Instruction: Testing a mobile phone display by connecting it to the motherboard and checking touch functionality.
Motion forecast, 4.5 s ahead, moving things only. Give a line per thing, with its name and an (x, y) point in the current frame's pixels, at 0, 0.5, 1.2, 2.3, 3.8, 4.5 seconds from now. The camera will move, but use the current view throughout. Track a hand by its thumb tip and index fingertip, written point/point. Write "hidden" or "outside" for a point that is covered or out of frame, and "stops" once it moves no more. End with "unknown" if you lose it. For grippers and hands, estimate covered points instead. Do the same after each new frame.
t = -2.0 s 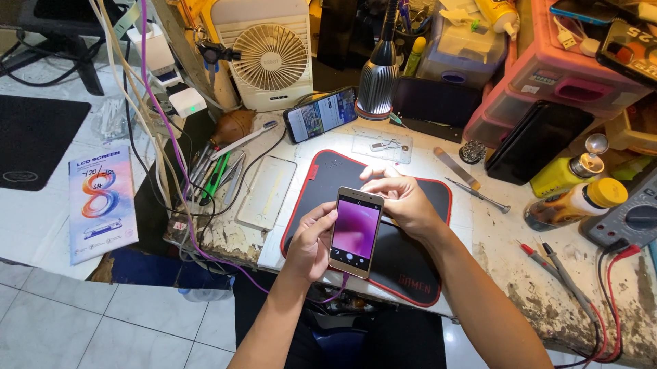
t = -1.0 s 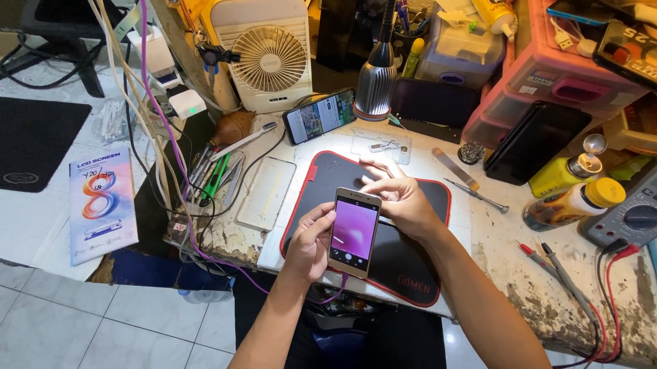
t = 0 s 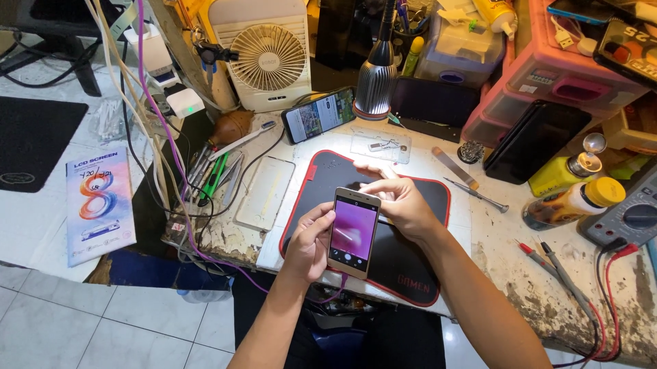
gold smartphone: (353, 233) (352, 233) (347, 225) stops
right hand: (359, 203)/(358, 192) (360, 202)/(356, 197) (369, 207)/(347, 193) (371, 199)/(350, 185) (361, 189)/(357, 181) (360, 192)/(359, 186)

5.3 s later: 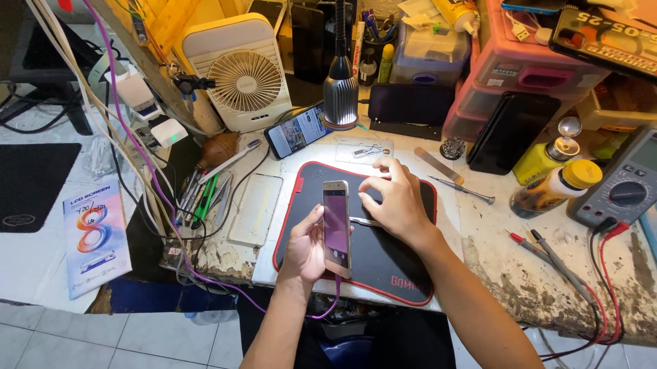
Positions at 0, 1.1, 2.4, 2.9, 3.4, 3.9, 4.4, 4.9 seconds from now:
gold smartphone: (337, 228) (319, 205) (317, 205) (313, 212) (303, 219) (266, 205) (244, 202) (244, 206)
left hand: (319, 209)/(328, 202) (291, 198)/(298, 185) (290, 199)/(295, 186) (289, 212)/(296, 196) (323, 242)/(291, 207) (284, 227)/(238, 187) (252, 226)/(212, 186) (254, 223)/(221, 192)
right hand: (363, 194)/(362, 191) (337, 212)/(331, 223) (332, 207)/(311, 206) (335, 211)/(314, 205) (324, 232)/(305, 222) (325, 228)/(309, 225) (336, 214)/(323, 211) (338, 212)/(325, 209)

